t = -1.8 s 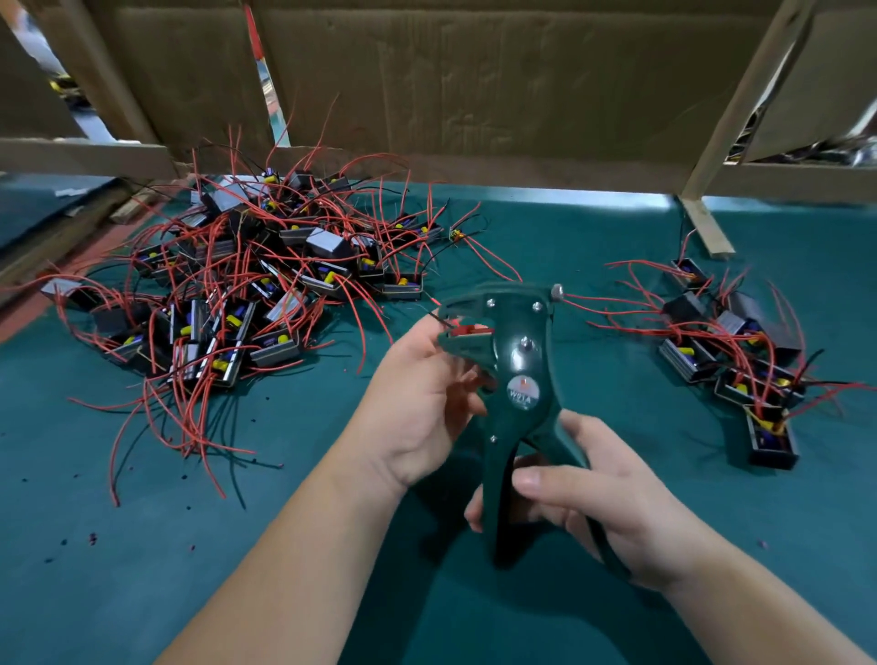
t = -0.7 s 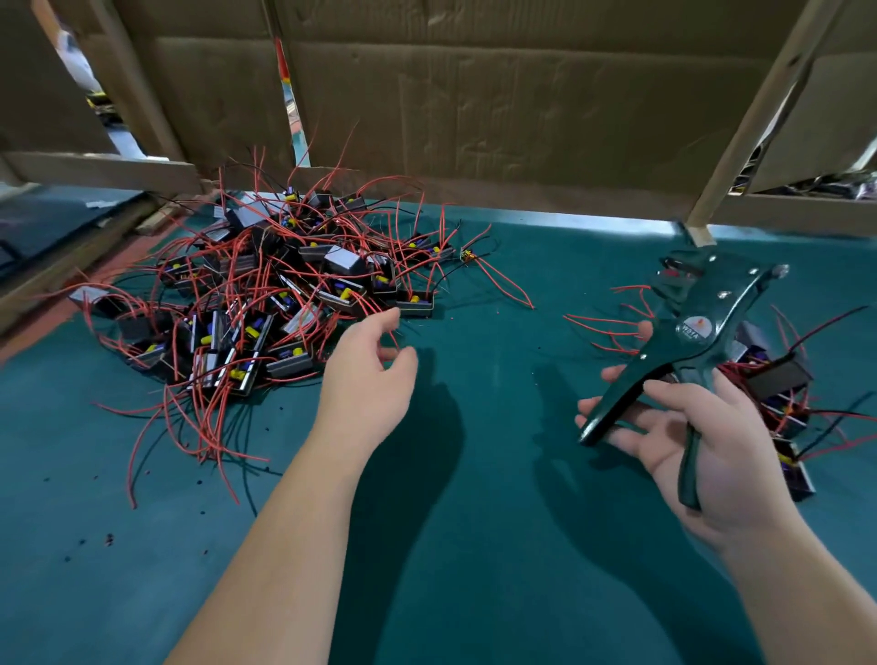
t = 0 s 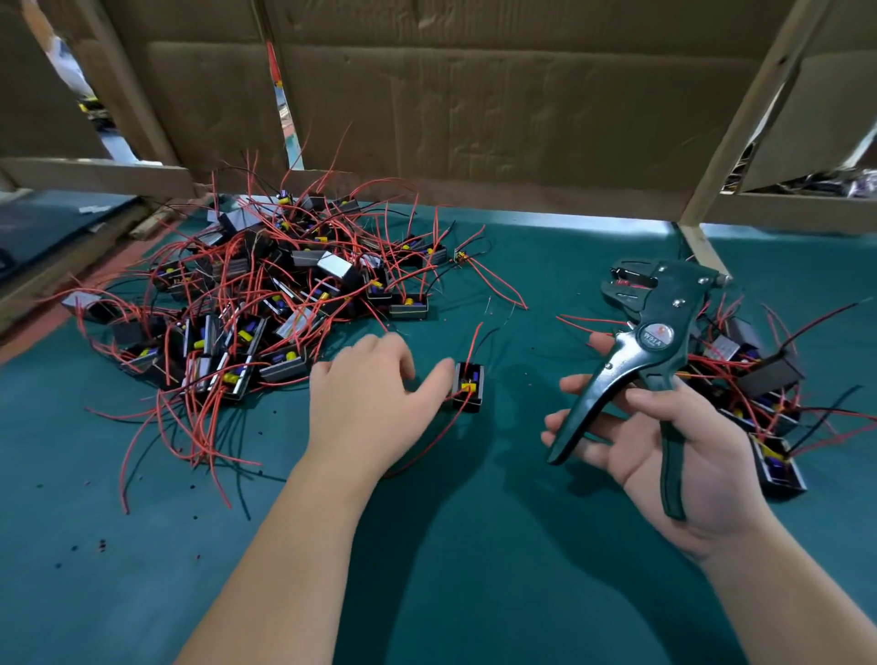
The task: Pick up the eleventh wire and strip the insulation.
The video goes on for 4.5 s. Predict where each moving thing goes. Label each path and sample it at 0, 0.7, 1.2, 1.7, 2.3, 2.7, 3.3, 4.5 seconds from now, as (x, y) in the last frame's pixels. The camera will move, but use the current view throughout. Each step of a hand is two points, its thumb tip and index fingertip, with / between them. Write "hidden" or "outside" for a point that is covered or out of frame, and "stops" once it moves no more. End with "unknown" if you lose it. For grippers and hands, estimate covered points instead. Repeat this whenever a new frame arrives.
green wire stripper: (654, 340) (634, 346) (603, 362) (556, 391) (553, 393) (564, 390) (560, 394) (551, 395)
black module with red wires: (466, 385) (454, 379) (445, 374) (432, 367) (424, 372) (427, 373) hidden (414, 358)
left hand: (452, 357)/(410, 381) (495, 378)/(493, 340) (478, 365)/(480, 367) (464, 345)/(480, 346) (472, 345)/(479, 344) (472, 339)/(480, 337) (476, 362)/(487, 352) (460, 337)/(465, 340)
right hand: (627, 403)/(578, 342) (608, 409)/(561, 352) (594, 424)/(536, 380) (567, 453)/(485, 426) (563, 471)/(491, 433) (553, 469)/(502, 440) (530, 448)/(516, 452) (554, 481)/(486, 437)

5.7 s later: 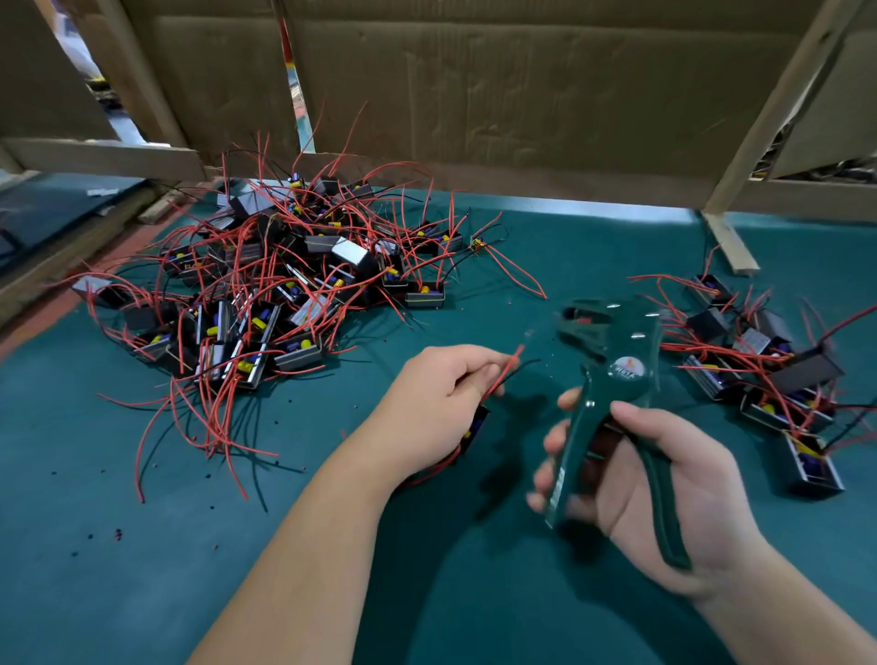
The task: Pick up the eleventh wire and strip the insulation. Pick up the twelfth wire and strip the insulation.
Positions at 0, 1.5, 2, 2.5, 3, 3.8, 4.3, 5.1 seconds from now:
green wire stripper: (625, 373) (742, 315) (758, 316) (684, 336) (688, 335) (672, 340) (650, 349) (610, 390)
black module with red wires: hidden hidden (336, 311) (431, 310) (477, 388) (456, 392) (457, 363) hidden
left hand: (491, 363)/(526, 364) (335, 378)/(312, 301) (315, 328)/(330, 281) (456, 312)/(435, 255) (459, 404)/(523, 349) (471, 334)/(483, 307) (494, 335)/(519, 340) (498, 334)/(502, 347)
right hand: (618, 420)/(558, 408) (695, 353)/(711, 348) (696, 372)/(708, 348) (648, 411)/(634, 375) (651, 404)/(647, 371) (645, 410)/(613, 358) (642, 422)/(573, 362) (610, 467)/(537, 428)

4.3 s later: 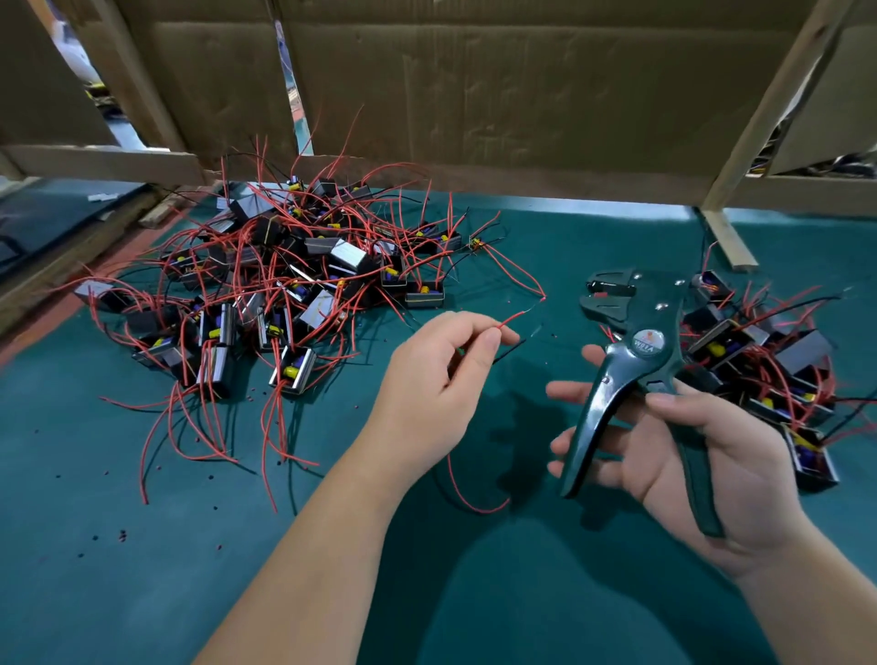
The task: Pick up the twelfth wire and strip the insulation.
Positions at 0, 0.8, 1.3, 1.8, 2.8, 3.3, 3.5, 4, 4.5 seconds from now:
green wire stripper: (647, 346) (607, 387) (600, 389) (608, 386) (611, 368) (579, 385) (591, 384) (597, 388) (627, 363)
black module with red wires: (456, 362) hidden hidden hidden hidden hidden hidden hidden (459, 395)
left hand: (492, 334)/(518, 338) (496, 333)/(500, 346) (490, 336)/(487, 355) (490, 330)/(490, 350) (491, 351)/(502, 364) (484, 329)/(488, 330) (486, 325)/(492, 331) (497, 328)/(506, 332) (461, 326)/(479, 316)
right hand: (640, 418)/(572, 359) (608, 462)/(537, 426) (603, 462)/(531, 432) (606, 454)/(537, 432) (612, 424)/(550, 412) (601, 444)/(501, 421) (596, 447)/(507, 422) (589, 463)/(524, 433) (601, 424)/(547, 396)

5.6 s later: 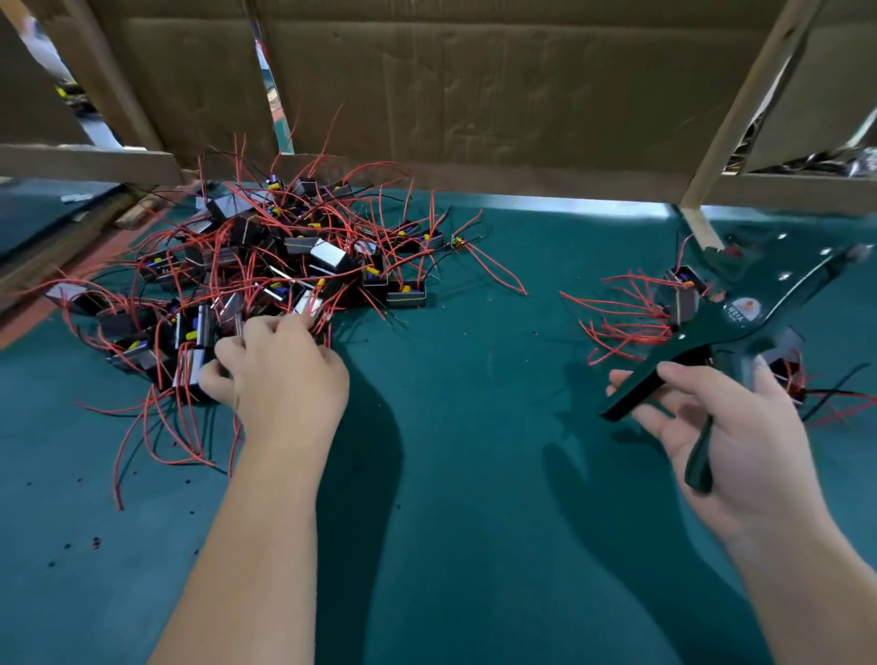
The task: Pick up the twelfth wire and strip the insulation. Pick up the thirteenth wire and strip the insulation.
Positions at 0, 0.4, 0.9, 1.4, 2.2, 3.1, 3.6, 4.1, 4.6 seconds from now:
green wire stripper: (740, 315) (704, 321) (618, 353) (529, 387) (687, 303) (574, 352) (562, 371) (561, 378) (557, 386)
black module with red wires: (685, 304) (691, 329) (698, 360) stops
black module with red wires: (335, 305) (361, 280) (406, 314) (374, 311) (399, 311) (410, 362) (426, 358) (405, 349) (408, 351)
black module with red wires: hidden hidden hidden (596, 423) hidden (709, 419) stops
left hand: (308, 345)/(299, 316) (364, 302)/(336, 225) (413, 324)/(403, 250) (384, 313)/(361, 245) (409, 327)/(334, 214) (446, 352)/(423, 356) (447, 316)/(441, 323) (463, 320)/(469, 314) (460, 326)/(470, 324)
right hand: (654, 369)/(685, 344) (616, 394)/(644, 347) unknown

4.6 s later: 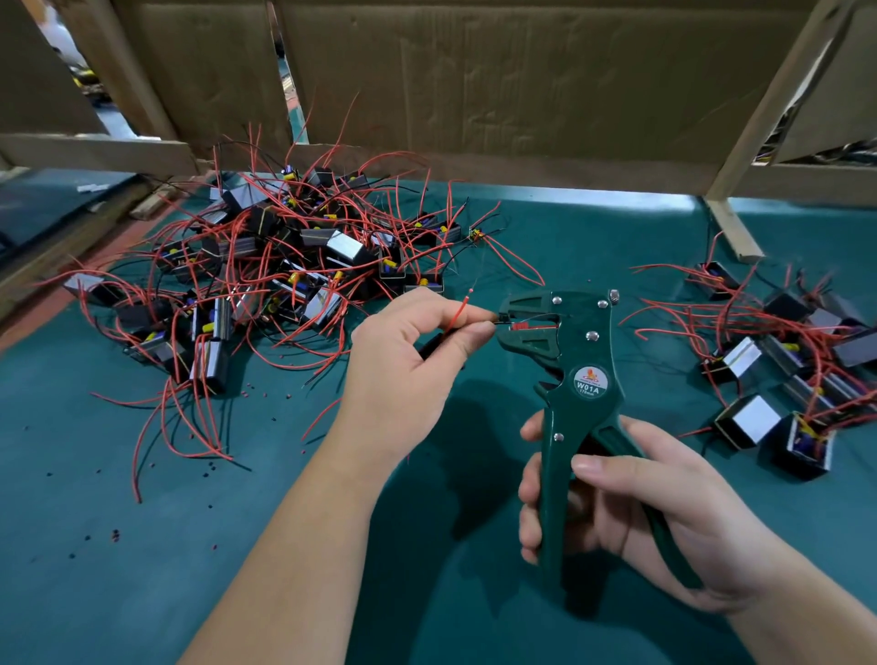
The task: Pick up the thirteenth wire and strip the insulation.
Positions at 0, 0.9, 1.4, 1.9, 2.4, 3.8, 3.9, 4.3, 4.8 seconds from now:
green wire stripper: (589, 384) (621, 360) (575, 385) (581, 384) (591, 392) (603, 386) (606, 384) (602, 385) (597, 388)
black module with red wires: (432, 346) (461, 371) hidden hidden hidden (453, 401) (452, 392) (450, 357) (450, 360)
left hand: (484, 320)/(496, 319) (464, 314)/(465, 310) (484, 325)/(482, 349) (481, 327)/(479, 347) (482, 333)/(482, 350) (498, 340)/(498, 356) (497, 337)/(501, 352) (497, 333)/(503, 350) (489, 343)/(492, 342)
right hand: (563, 472)/(514, 437) (598, 412)/(550, 412) (581, 466)/(507, 440) (593, 464)/(513, 442) (595, 484)/(532, 459) (594, 477)/(548, 448) (600, 475)/(551, 448) (603, 478)/(547, 450) (592, 479)/(548, 456)

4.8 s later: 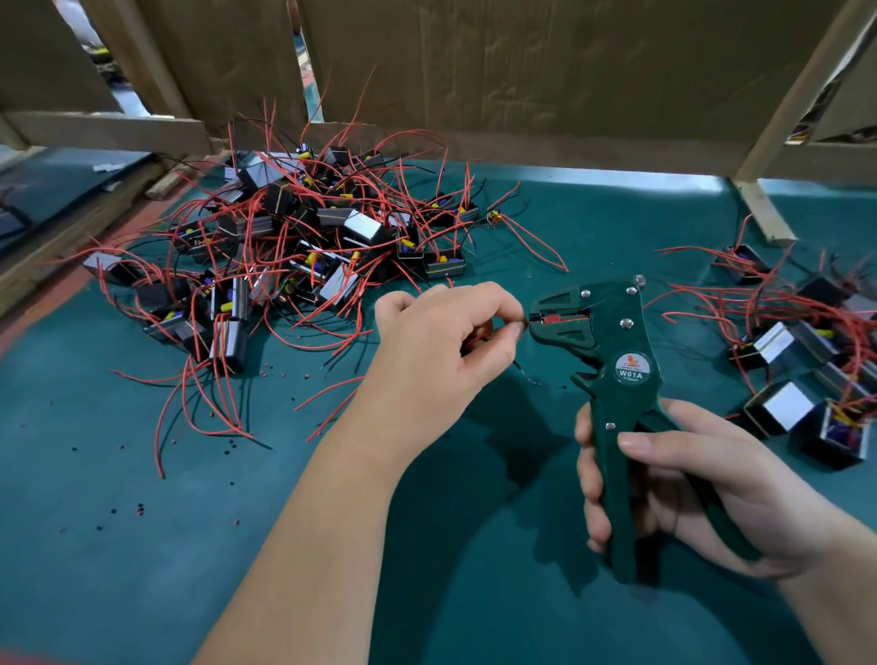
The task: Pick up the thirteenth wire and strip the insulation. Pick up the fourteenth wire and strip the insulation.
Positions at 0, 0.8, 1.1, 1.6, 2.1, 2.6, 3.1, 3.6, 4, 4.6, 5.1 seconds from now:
green wire stripper: (630, 370) (705, 314) (607, 367) (763, 295) (733, 303) (736, 303) (744, 304) (713, 317) (705, 319) (661, 338) (634, 363)
black module with red wires: (474, 341) (534, 346) (559, 363) hidden hidden hidden hidden hidden hidden hidden hidden
black module with red wires: hidden hidden hidden hidden hidden (483, 239) (497, 360) hidden hidden hidden (458, 331)
left hand: (514, 324)/(518, 323) (496, 288)/(511, 283) (527, 317)/(542, 305) (415, 338)/(394, 283) (383, 321)/(376, 319) (462, 280)/(485, 298) (437, 311)/(430, 308) (512, 331)/(468, 344) (501, 348)/(483, 343) (513, 307)/(540, 328) (519, 303)/(535, 296)
right hand: (626, 462)/(574, 439) (663, 363)/(585, 340) (614, 487)/(538, 412) (715, 335)/(702, 333) (692, 360)/(676, 337) (696, 366)/(672, 325) (696, 367)/(673, 329) (660, 389)/(636, 342) (666, 392)/(622, 337) (678, 420)/(572, 372) (636, 450)/(545, 405)

